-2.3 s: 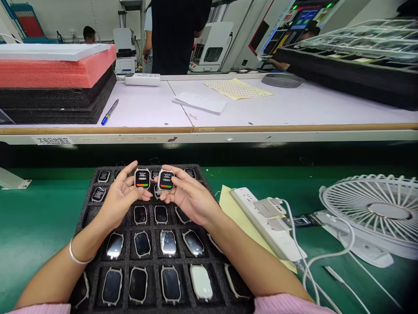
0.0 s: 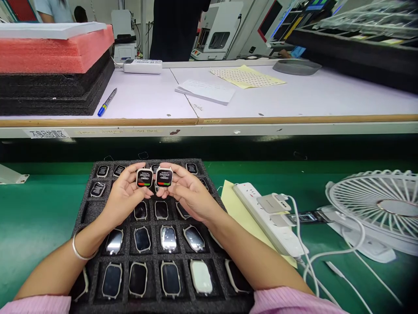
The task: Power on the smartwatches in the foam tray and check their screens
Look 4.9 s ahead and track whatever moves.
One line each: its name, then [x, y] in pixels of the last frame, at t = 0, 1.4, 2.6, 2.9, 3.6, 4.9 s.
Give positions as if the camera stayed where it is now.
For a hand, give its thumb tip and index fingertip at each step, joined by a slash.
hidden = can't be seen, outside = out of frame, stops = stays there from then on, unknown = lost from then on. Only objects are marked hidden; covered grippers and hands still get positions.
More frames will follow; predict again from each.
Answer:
silver-cased smartwatch: [144, 178] [148, 184] [107, 118] hidden [114, 26] [139, 187]
silver-cased smartwatch: [164, 177] [169, 179] [165, 110] hidden [197, 10] [171, 187]
left hand: [152, 189]/[145, 166] [150, 186]/[149, 172] [116, 147]/[102, 70] unknown
right hand: [166, 189]/[161, 166] [163, 185]/[164, 169] [177, 75]/[157, 73] unknown

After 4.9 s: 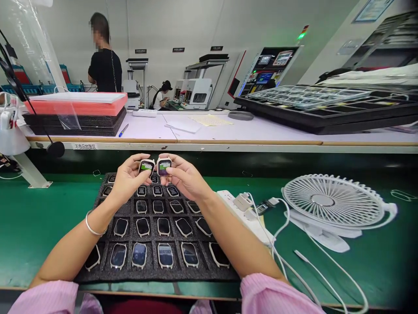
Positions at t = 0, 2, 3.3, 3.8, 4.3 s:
silver-cased smartwatch: [147, 167] [96, 161] [109, 204] stops
silver-cased smartwatch: [164, 167] [172, 171] [127, 206] stops
left hand: [154, 171]/[149, 157] [99, 165]/[98, 155] [124, 312]/outside unknown
right hand: [165, 169]/[160, 158] [164, 171]/[160, 170] outside outside outside

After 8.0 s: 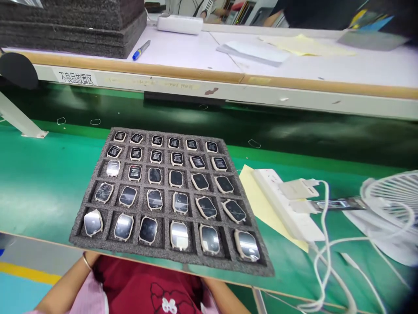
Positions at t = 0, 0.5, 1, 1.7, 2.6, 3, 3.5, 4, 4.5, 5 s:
silver-cased smartwatch: [154, 175] [154, 175] [154, 175] [163, 164] [166, 167] [168, 167] [171, 170] stops

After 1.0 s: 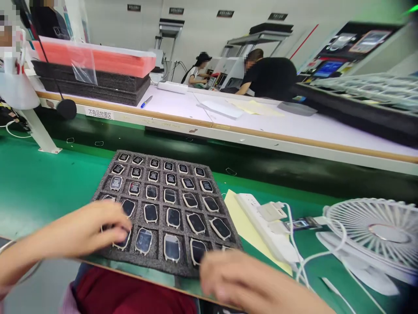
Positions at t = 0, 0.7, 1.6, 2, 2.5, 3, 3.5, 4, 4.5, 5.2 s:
silver-cased smartwatch: [152, 192] [160, 182] [162, 186] [164, 186] [166, 189] [165, 189] [165, 189] [164, 189] [164, 189] [161, 183]
right hand: [200, 274]/[196, 283] [166, 182]/[160, 181] [172, 178]/[170, 181] [173, 176]/[173, 180] [172, 179]/[171, 183] [171, 179]/[170, 182] [171, 179]/[171, 182] [172, 179]/[170, 182] [172, 179]/[168, 178] [178, 171]/[174, 176]

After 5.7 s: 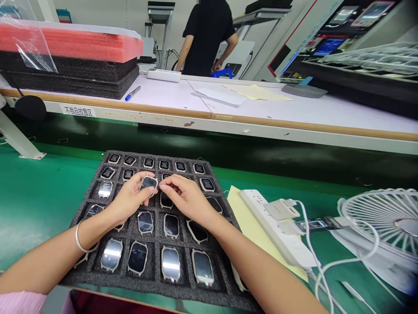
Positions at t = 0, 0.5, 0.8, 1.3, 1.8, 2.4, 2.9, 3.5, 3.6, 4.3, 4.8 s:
silver-cased smartwatch: [149, 184] [143, 187] [139, 183] [137, 188] [144, 181] [141, 183] stops
silver-cased smartwatch: [167, 200] [165, 199] [166, 203] [165, 187] [160, 180] [158, 184] stops
left hand: [158, 189]/[155, 177] [147, 175]/[147, 181] [150, 183]/[144, 177] [141, 168]/[143, 183] [148, 179]/[145, 165] [147, 188]/[147, 172] [145, 188]/[144, 173] [146, 189]/[146, 176] [147, 189]/[147, 176] [148, 188]/[147, 175] [146, 187]/[144, 173]
right hand: [162, 185]/[160, 190] [163, 203]/[167, 197] [162, 205]/[163, 198] [158, 183]/[156, 183] [163, 182]/[155, 173] [160, 190]/[151, 176] [162, 190]/[151, 177] stops

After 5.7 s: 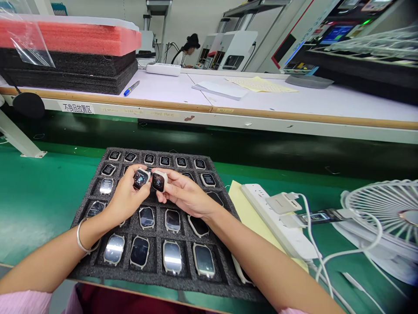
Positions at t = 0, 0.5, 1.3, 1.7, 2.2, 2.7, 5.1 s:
silver-cased smartwatch: [140, 178] [143, 175] [148, 178] [148, 179] [148, 179] [149, 180] hidden
left hand: [148, 183]/[147, 170] [148, 173]/[145, 166] [149, 181]/[147, 170] [150, 182]/[148, 171] [150, 182]/[148, 171] [148, 176]/[149, 171] unknown
right hand: [164, 186]/[153, 172] [164, 172]/[156, 168] [163, 183]/[159, 169] [163, 182]/[159, 170] [163, 185]/[159, 170] [165, 175]/[160, 172] unknown

